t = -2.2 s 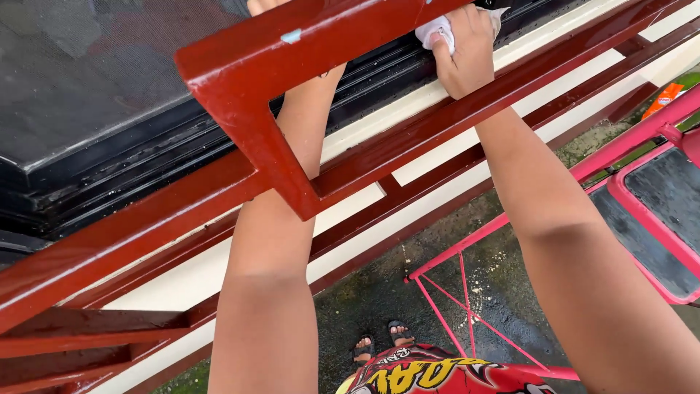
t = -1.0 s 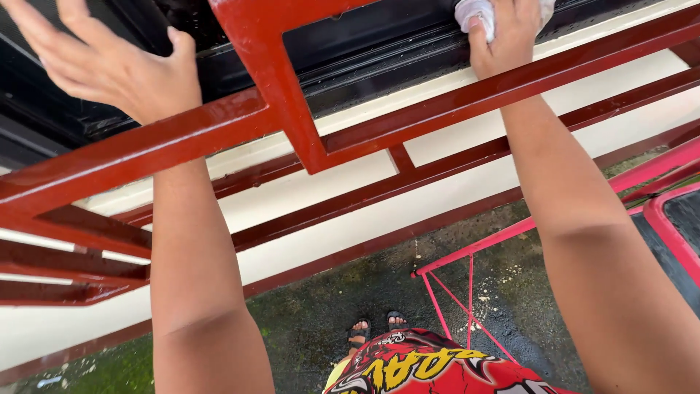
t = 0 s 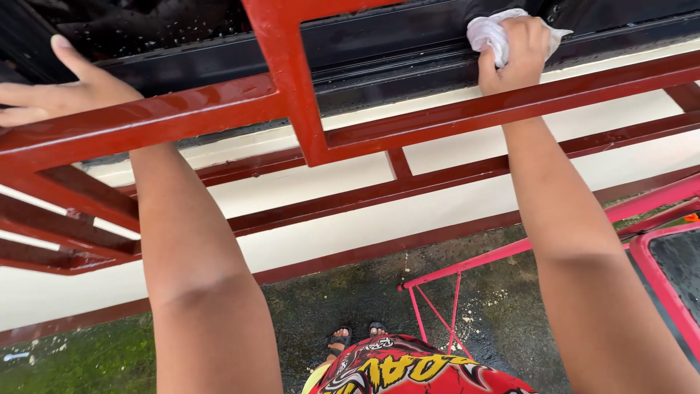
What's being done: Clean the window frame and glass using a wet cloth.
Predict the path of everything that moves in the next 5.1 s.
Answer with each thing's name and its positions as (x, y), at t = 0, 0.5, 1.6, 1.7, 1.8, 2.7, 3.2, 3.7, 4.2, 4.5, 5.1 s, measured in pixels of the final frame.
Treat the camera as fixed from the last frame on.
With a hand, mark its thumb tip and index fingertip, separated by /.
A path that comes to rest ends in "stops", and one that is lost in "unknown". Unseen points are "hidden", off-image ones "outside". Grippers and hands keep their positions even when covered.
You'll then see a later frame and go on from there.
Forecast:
white cloth: (505, 34) (498, 37) (481, 44) (543, 39) (548, 45) (522, 150) outside outside hidden outside outside
left hand: (49, 43)/outside (260, 107)/(228, 86) (402, 196)/(394, 174) (401, 194)/(393, 172) (401, 194)/(394, 172) (407, 211)/(405, 196) outside outside unknown
right hand: (491, 52)/(500, 28) (487, 42)/(486, 32) (477, 47)/(491, 16) (558, 25)/(575, 2) (597, 18)/outside (577, 147)/(549, 129) outside outside outside outside outside

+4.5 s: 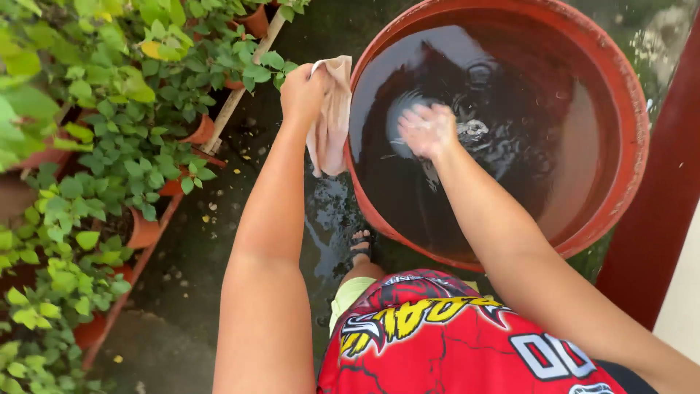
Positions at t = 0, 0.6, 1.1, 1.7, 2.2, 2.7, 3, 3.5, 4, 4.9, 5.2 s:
white cloth: (330, 113) (334, 44) (340, 36) (347, 56) (338, 78) (330, 53) (335, 63) (329, 57) (414, 8) (441, 102) (457, 97)
left hand: (322, 71)/(324, 73) (336, 4)/(336, 18) (347, 25)/outside (356, 23)/(361, 8) (332, 48)/(339, 44) (327, 28)/(330, 28) (333, 21)/(336, 24) (330, 33)/(330, 37) outside (453, 103)/(440, 97) (461, 97)/(448, 92)
right hand: (434, 105)/(415, 106) (459, 82)/(450, 87) (451, 24)/(447, 28) (434, 0)/(431, 6) (373, 6)/(362, 9) (433, 74)/(419, 79) outside (359, 10)/(349, 3) outside (450, 119)/(451, 106) (445, 93)/(449, 100)

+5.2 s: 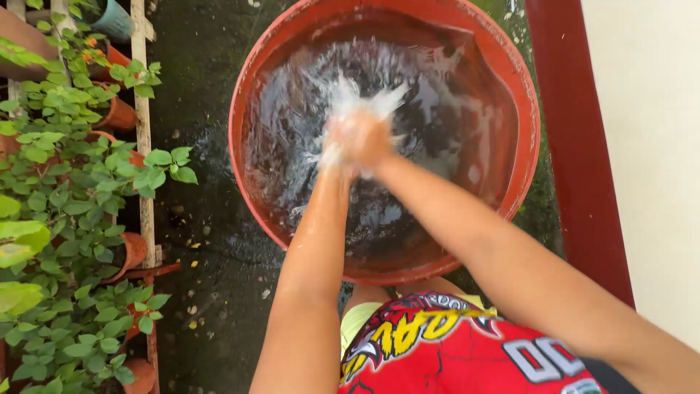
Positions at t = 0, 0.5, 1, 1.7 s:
white cloth: (348, 123) (348, 137) (367, 126) (454, 128)
left hand: (351, 120)/(338, 116) (344, 140)/(319, 127) (400, 159)/(354, 105) (438, 88)/(443, 83)
right hand: (334, 129)/(342, 133) (386, 146)/(394, 131) (358, 119)/(375, 109) (485, 113)/(466, 108)

